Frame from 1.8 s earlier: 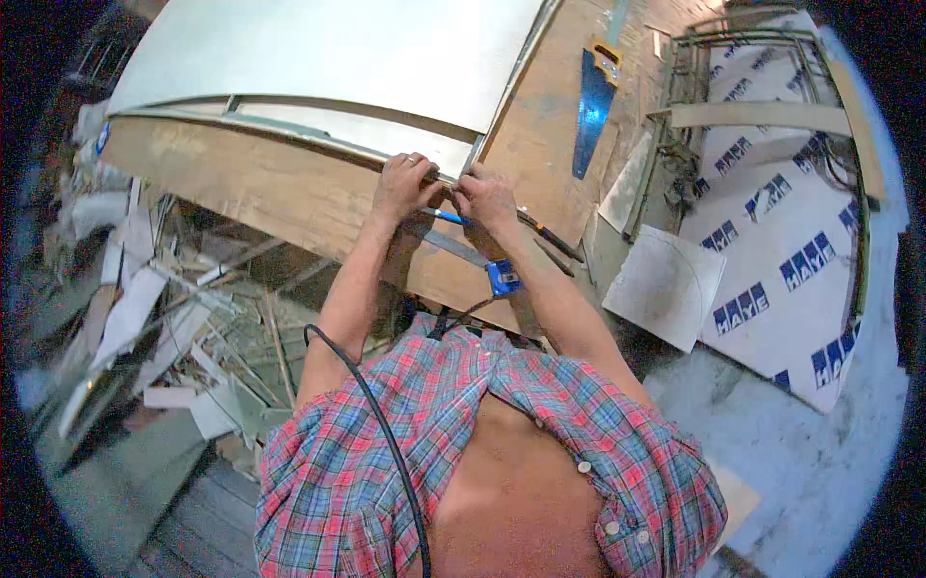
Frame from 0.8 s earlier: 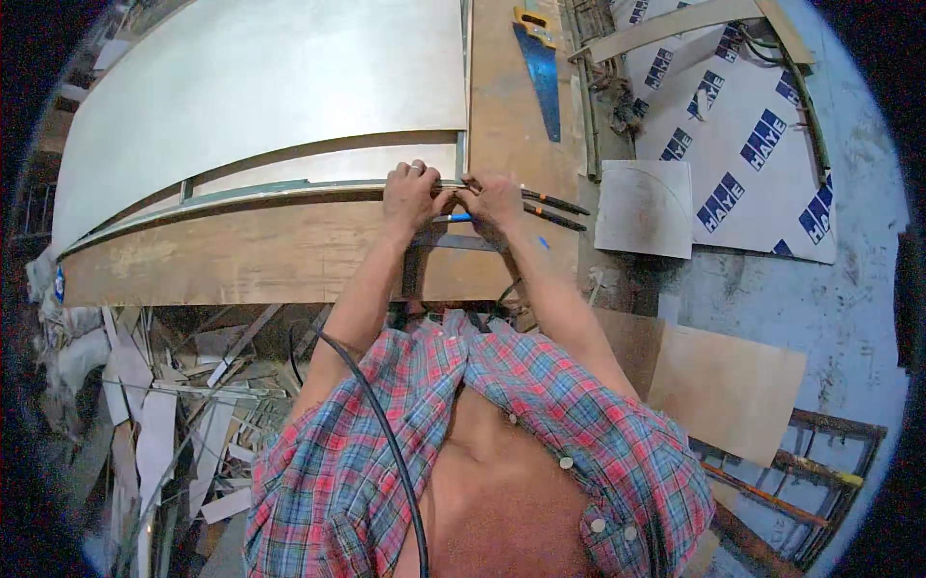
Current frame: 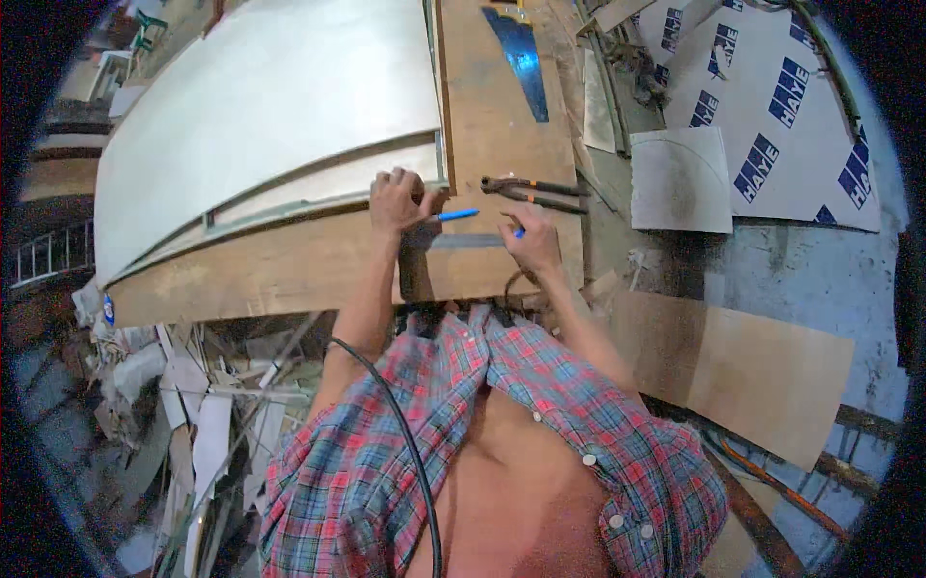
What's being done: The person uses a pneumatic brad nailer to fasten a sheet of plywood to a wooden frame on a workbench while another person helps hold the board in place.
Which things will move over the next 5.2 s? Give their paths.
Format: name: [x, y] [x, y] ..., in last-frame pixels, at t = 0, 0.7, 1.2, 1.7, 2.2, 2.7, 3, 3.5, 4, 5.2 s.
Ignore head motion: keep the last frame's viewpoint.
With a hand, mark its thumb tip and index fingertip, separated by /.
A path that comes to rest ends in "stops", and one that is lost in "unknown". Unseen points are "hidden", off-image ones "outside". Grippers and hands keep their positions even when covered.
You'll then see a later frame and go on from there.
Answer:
yellow pneumatic brad nailer: hidden hidden hidden hidden outside outside outside [491, 32] [527, 141] [505, 223]
long thin wooden edging strip: [272, 220] [268, 226] [276, 230] [270, 233] [259, 242] [264, 239] [267, 234] [270, 237] [265, 240] [273, 229]
left hand: [433, 194]/[415, 183] [447, 203]/[440, 184] [440, 216]/[442, 195] [422, 208]/[419, 196] [422, 211]/[419, 200] [421, 223]/[421, 207] [428, 212]/[418, 199] [430, 216]/[422, 202] [432, 214]/[423, 202] [464, 170]/[462, 153]
right hand: [506, 223]/[507, 211] [497, 50]/[510, 23] [512, 19]/[517, 9] [515, 32]/[515, 19] [528, 0]/outside outside outside [497, 12]/[482, 9] [563, 144]/[519, 125] [494, 229]/[483, 216]

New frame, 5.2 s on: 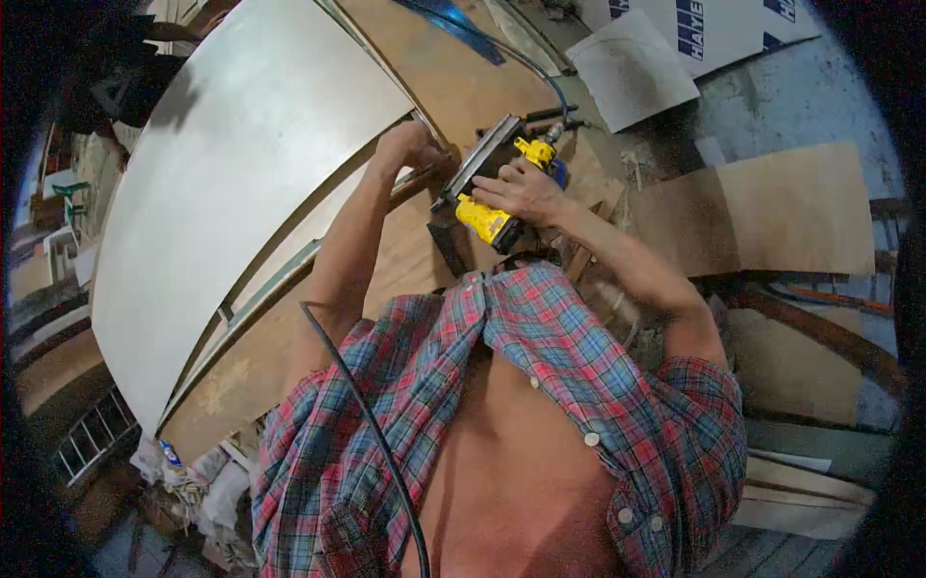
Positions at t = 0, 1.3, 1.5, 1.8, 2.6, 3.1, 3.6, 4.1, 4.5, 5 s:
left hand: [443, 154]/[434, 141] [441, 203]/[440, 196] [449, 187]/[449, 178] [456, 197]/[454, 187] [429, 209]/[411, 187] [433, 224]/[414, 203] [443, 226]/[420, 204] [436, 231]/[421, 208] [432, 224]/[422, 205] [428, 221]/[419, 203]
right hand: [495, 196]/[479, 188] [499, 186]/[485, 177] [500, 187]/[488, 178] [505, 187]/[486, 180] [497, 187]/[486, 182] [506, 207]/[486, 195] [518, 216]/[492, 208] [455, 209]/[447, 196] [455, 207]/[453, 196] [452, 199]/[453, 195]

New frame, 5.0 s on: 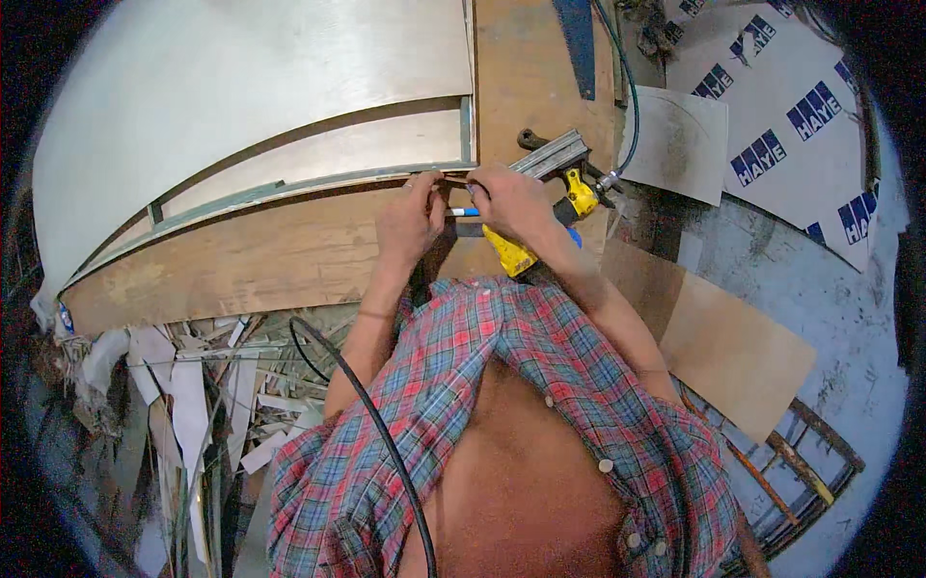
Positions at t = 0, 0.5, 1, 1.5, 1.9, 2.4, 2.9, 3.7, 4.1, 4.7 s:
right hand: [476, 184]/[476, 175] [477, 188]/[477, 178] [472, 177]/[444, 160] [465, 176]/[450, 163] [473, 187]/[473, 171] [467, 189]/[471, 174] [454, 194]/[456, 173] [474, 198]/[475, 173] [455, 172]/[441, 160] [449, 162]/[440, 146]

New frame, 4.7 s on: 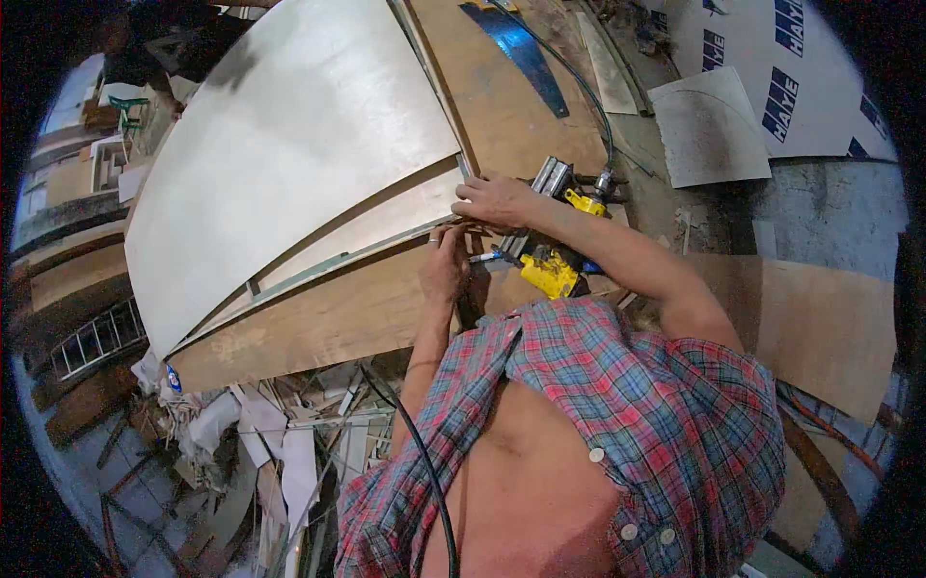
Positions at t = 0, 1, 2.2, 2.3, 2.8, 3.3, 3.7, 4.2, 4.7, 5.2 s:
left hand: [459, 244]/[462, 224] [458, 248]/[457, 232] [461, 243]/[458, 229] [461, 243]/[458, 229] [461, 246]/[457, 229] [461, 243]/[458, 227] [460, 241]/[452, 223] [459, 226]/[448, 207] stops
right hand: [476, 215]/[463, 204] [497, 224]/[491, 212] [484, 216]/[496, 210] [481, 217]/[497, 212] [482, 226]/[493, 224] [480, 225]/[482, 220] [482, 223]/[488, 219] [480, 211]/[488, 207] [488, 207]/[497, 201] [549, 198]/[554, 193]

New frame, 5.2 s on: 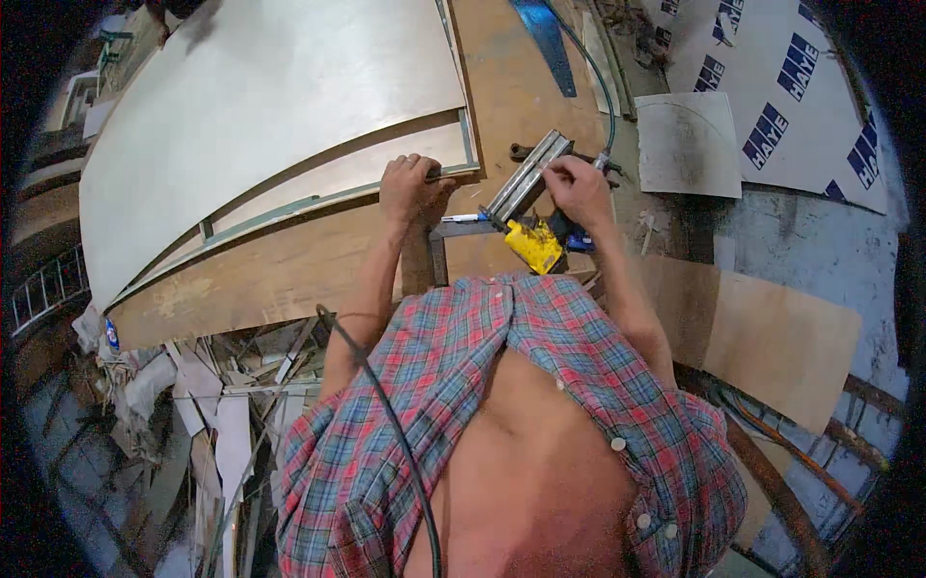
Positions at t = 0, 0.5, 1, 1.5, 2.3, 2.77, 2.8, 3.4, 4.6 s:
yellow pneumatic brad nailer: [538, 205] [538, 205] [541, 209] [533, 196] [520, 210] [521, 209] [520, 209] [501, 213] [504, 210]
left hand: [448, 178]/[434, 163] [453, 177]/[432, 164] [450, 177]/[431, 165] [453, 173]/[438, 160] [455, 169]/[441, 161] [453, 168]/[436, 161] [452, 169]/[435, 160] [410, 184]/[404, 161] [369, 235]/[360, 224]
right hand: [544, 170]/[549, 166] [533, 135]/[533, 123] [552, 227]/[526, 218] [535, 209]/[519, 198] [515, 215]/[508, 201] [515, 215]/[514, 206] [514, 215]/[512, 206] [492, 218]/[488, 208] [500, 216]/[490, 196]

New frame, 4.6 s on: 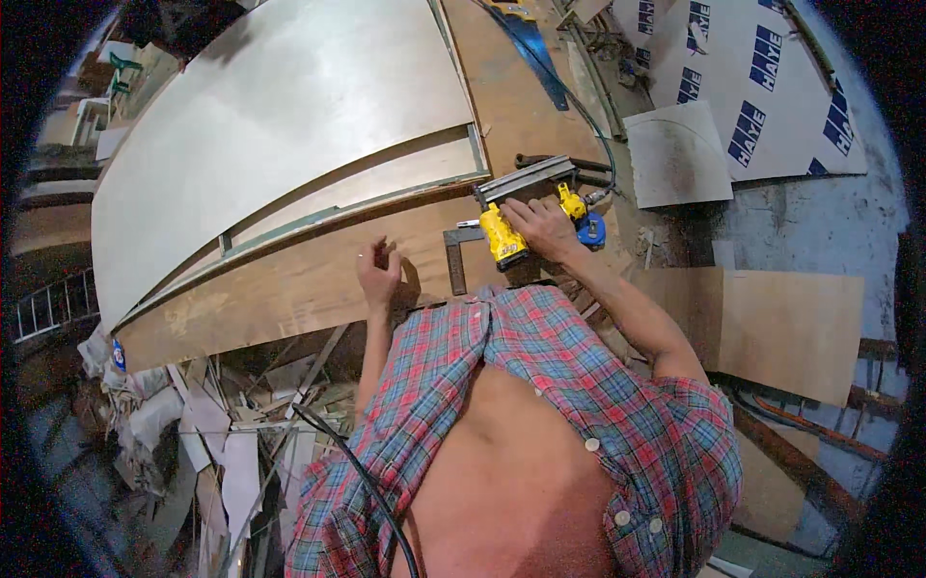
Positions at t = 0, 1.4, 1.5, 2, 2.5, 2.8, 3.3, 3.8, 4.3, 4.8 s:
yellow pneumatic brad nailer: [525, 208] [520, 210] [522, 210] [523, 211] [523, 212] [529, 223] [621, 181] [598, 129] [529, 62] [518, 58]
left hand: [393, 244]/[384, 234] [415, 216]/[413, 209] [417, 215]/[416, 208] [428, 214]/[428, 205] [423, 215]/[425, 207] [403, 223]/[401, 216] [482, 209]/[466, 202] [477, 201]/[460, 204] [556, 248]/[535, 253] [513, 211]/[486, 227]
right hand: [518, 220]/[508, 202] [511, 221]/[502, 205] [512, 222]/[502, 206] [514, 222]/[502, 203] [512, 221]/[504, 207] [525, 233]/[509, 215] [620, 189]/[603, 170] [595, 137]/[574, 120] [530, 68]/[509, 63] [520, 64]/[498, 62]

